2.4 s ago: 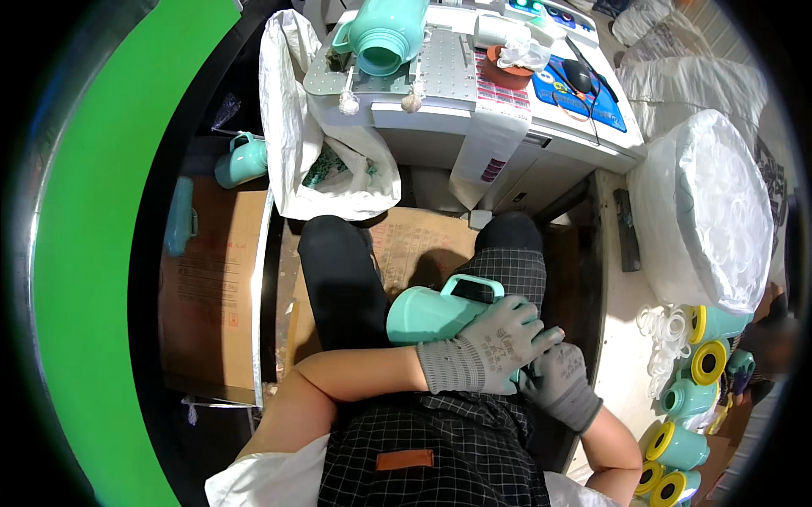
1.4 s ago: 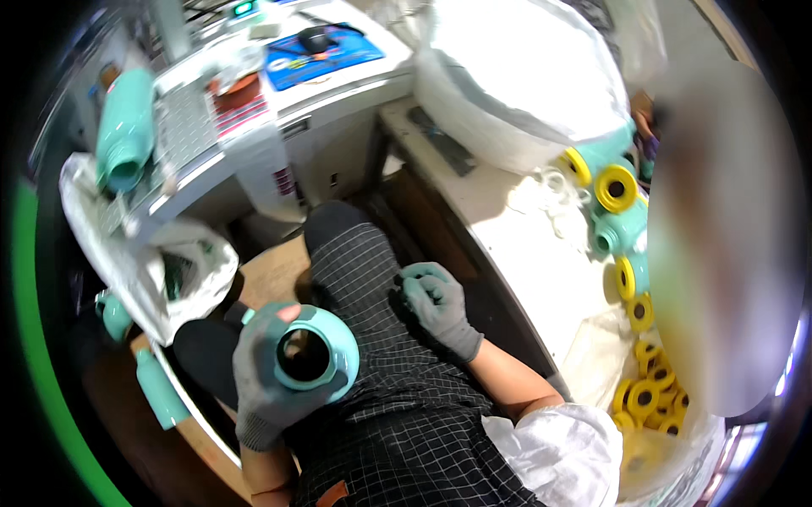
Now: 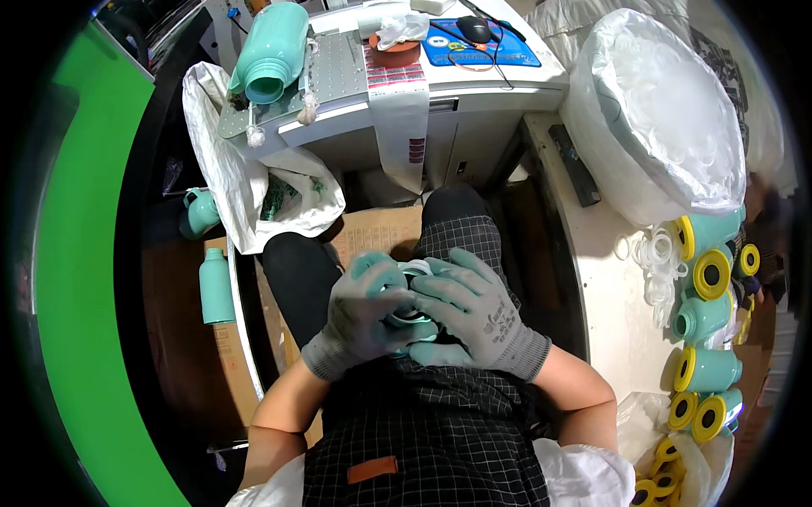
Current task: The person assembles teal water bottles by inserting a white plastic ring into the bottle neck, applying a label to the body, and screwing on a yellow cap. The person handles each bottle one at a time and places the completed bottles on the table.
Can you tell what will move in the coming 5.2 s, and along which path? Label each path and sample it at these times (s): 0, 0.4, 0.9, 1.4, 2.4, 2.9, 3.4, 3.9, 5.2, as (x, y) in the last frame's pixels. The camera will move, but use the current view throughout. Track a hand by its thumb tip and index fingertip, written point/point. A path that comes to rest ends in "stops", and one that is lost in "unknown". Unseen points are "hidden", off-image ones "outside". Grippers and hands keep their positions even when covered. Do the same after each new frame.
teal bottle with handle: (403, 308) (406, 306) (405, 319) (422, 311) (413, 289) (413, 289) (426, 308) (390, 294) (392, 284)
red and white barcode label: hidden hidden hidden hidden (424, 161) (420, 178) (517, 350) (335, 286) (341, 264)
small white plastic ring: (415, 270) (422, 282) (433, 296) (443, 309) (438, 266) (438, 266) hidden hidden hidden
left hand: (420, 329)/(410, 300) (415, 337)/(414, 306) (413, 277)/(419, 270) (438, 244)/(445, 208) (413, 167)/(410, 140) (409, 192)/(406, 179) (501, 358)/(507, 342) (320, 287)/(325, 280) (328, 257)/(326, 248)
right hand: (420, 345)/(421, 301) (415, 346)/(425, 316) (413, 336)/(421, 316) (440, 345)/(448, 317) (432, 171)/(426, 159) (444, 172)/(444, 153) (516, 323)/(498, 312) (459, 356)/(472, 300) (427, 353)/(459, 284)

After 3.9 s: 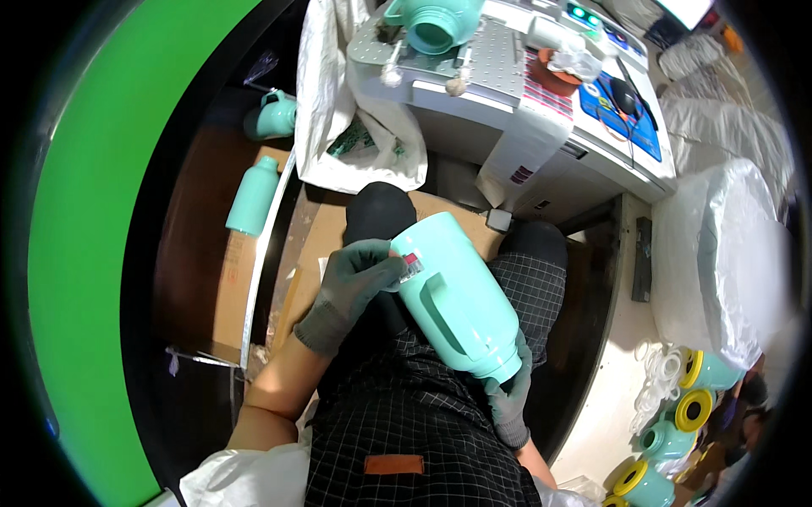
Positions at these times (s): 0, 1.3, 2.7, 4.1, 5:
teal bottle with handle: (457, 298) (458, 288) hidden hidden (477, 300)
red and white barcode label: (410, 265) (417, 243) hidden hidden hidden
left hand: (397, 259)/(401, 253) (409, 231)/(409, 221) (619, 489)/(653, 485) outside (461, 294)/(465, 256)
right hand: (488, 383)/(513, 335) (455, 366)/(511, 316) unknown

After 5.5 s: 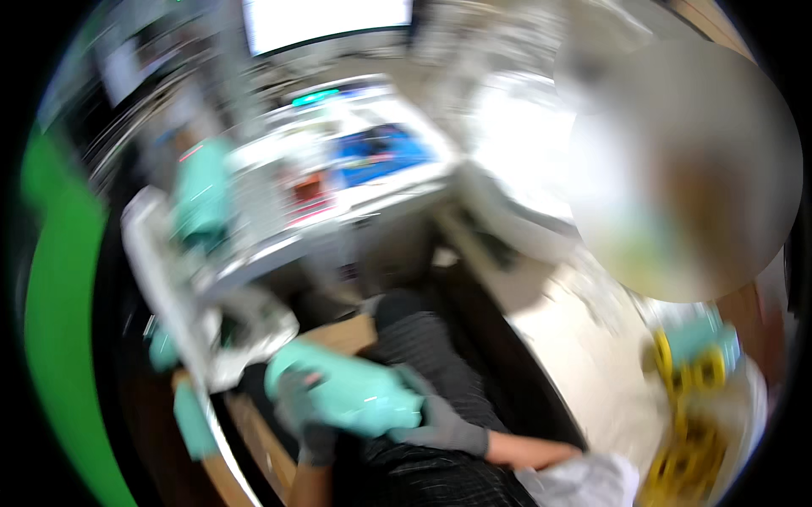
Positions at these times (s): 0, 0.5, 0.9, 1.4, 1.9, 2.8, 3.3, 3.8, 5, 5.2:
teal bottle with handle: (345, 389) (327, 396) (356, 351) (318, 206) (185, 215) stops
teal bottle with handle: (203, 193) (203, 193) (203, 193) (193, 366) (325, 436) (332, 416) (322, 404) (349, 416) (336, 416) (338, 411)
teal bottle with yellow cap: (686, 342) (686, 342) (686, 342) (686, 342) (686, 342) (686, 342) (686, 342) (686, 342) (660, 305) (706, 269)
yellow cap with black center: hidden hidden hidden hidden hidden hidden (690, 426) (681, 406) (678, 399) (678, 399)
red and white barcode label: hidden hidden (321, 328) (264, 174) hidden hidden hidden hidden hidden hidden
left hand: (314, 390)/(317, 375) (295, 401)/(289, 382) (199, 276)/(196, 243) (207, 403)/(136, 385) (335, 439)/(291, 395) (282, 393)/(267, 364) (302, 373)/(280, 344) (313, 385)/(301, 357) (295, 383)/(283, 360) (311, 379)/(295, 355)
right hand: (393, 437)/(399, 368) (391, 435)/(380, 368) (434, 366)/(422, 331) (375, 253)/(398, 186) (206, 258)/(184, 213) (515, 370)/(529, 340) (690, 417)/(689, 429) (681, 409)/(679, 420) (687, 334)/(681, 326) (704, 298)/(702, 298)

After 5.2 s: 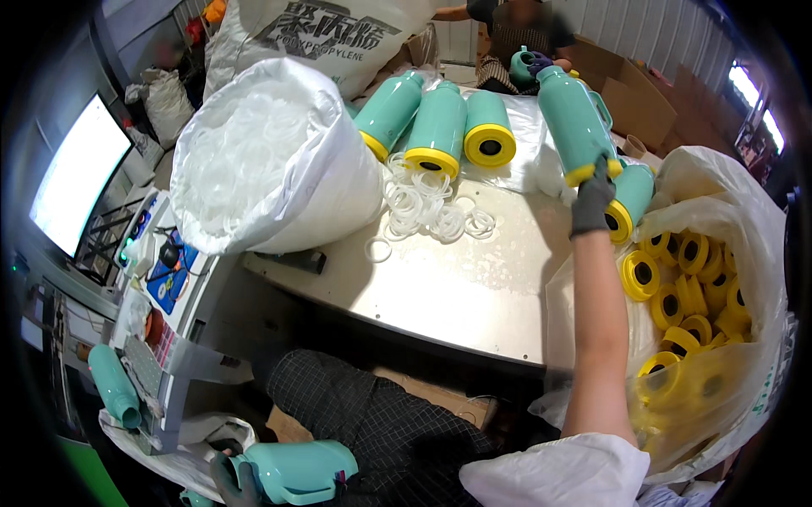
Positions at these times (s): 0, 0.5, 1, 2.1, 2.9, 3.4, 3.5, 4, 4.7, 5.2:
teal bottle with handle: (294, 473) (294, 467) (257, 464) (300, 433) (316, 435) (327, 447) (304, 464) (281, 463) (416, 275) (602, 142)
teal bottle with yellow cap: (577, 124) (539, 136) stops
yellow cap with black center: (641, 274) (641, 274) (630, 291) (428, 286) (300, 353) (255, 444) (260, 447) (261, 423) (525, 226) (596, 157)
left hand: (244, 463)/(226, 450) (243, 470)/(221, 452) (203, 488)/(199, 479) (270, 480)/(270, 464) (283, 488)/(283, 471) (304, 479)/(304, 464) (299, 476)/(300, 460) (273, 503)/(272, 494) (281, 485)/(241, 467) (315, 445)/(300, 429)
right hand: (601, 153)/(601, 153) (545, 218)/(563, 206) (599, 271)/(608, 256) (461, 260)/(448, 248) (311, 335)/(308, 323) (309, 471)/(273, 429) (322, 478)/(282, 436) (284, 429)/(276, 398) (436, 290)/(415, 281) (621, 146)/(610, 139)

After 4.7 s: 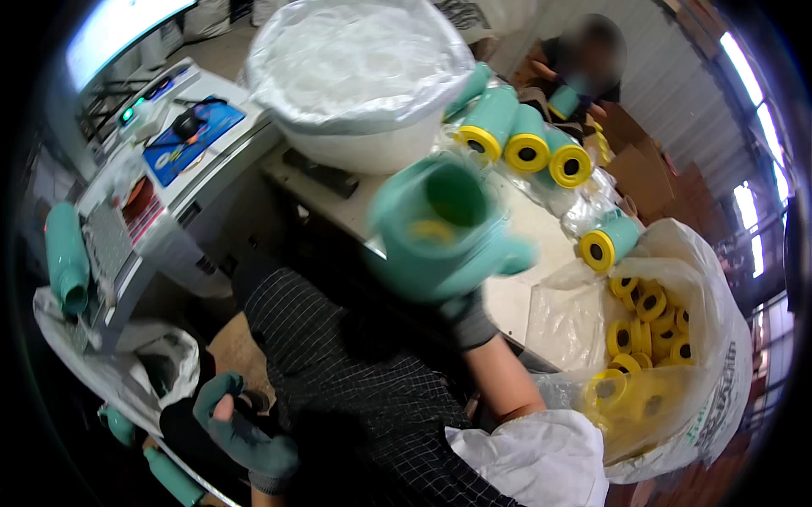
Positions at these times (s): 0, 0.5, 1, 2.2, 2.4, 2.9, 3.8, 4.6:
teal bottle with handle: (440, 231) (610, 190) (597, 173) stops
yellow cap with black center: (548, 222) (603, 198) (599, 192) stops
large thin ring: hidden hidden hidden (414, 237) (419, 229) (491, 197) (509, 189) hidden
left hand: (268, 418)/(224, 389) (296, 376)/(283, 355) (276, 382)/(260, 372) (291, 370)/(284, 359) (292, 368)/(287, 358) (320, 367)/(309, 351) (318, 369)/(310, 357) (334, 371)/(323, 355)
right hand: (459, 249)/(439, 235) (625, 198)/(618, 189) (222, 206)/(215, 190) (418, 256)/(418, 245) (419, 256)/(419, 241) (483, 235)/(491, 220) (496, 232)/(504, 226) (634, 191)/(649, 183)

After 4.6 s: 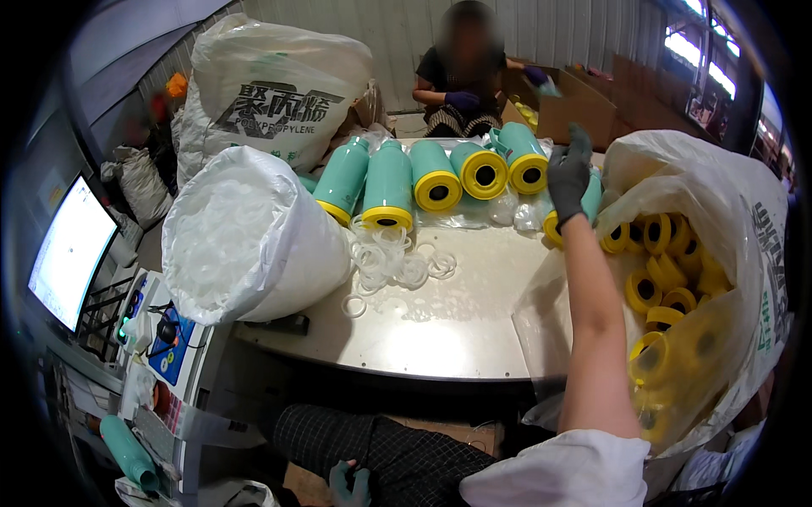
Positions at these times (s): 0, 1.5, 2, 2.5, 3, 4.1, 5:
teal bottle with handle: outside outside outside outside outside outside (316, 505)
teal plastic sprue: hidden hidden hidden outside (300, 491) hidden hidden
left hand: (364, 471)/(352, 462) outside outside outside (328, 496)/(269, 474) outside/(298, 505) (325, 501)/(284, 477)
right hand: (550, 153)/(559, 132) (345, 500)/(343, 495) (348, 497)/(344, 498) outside/(274, 505) (314, 481)/(292, 470) (247, 491)/(225, 466) (310, 483)/(303, 473)

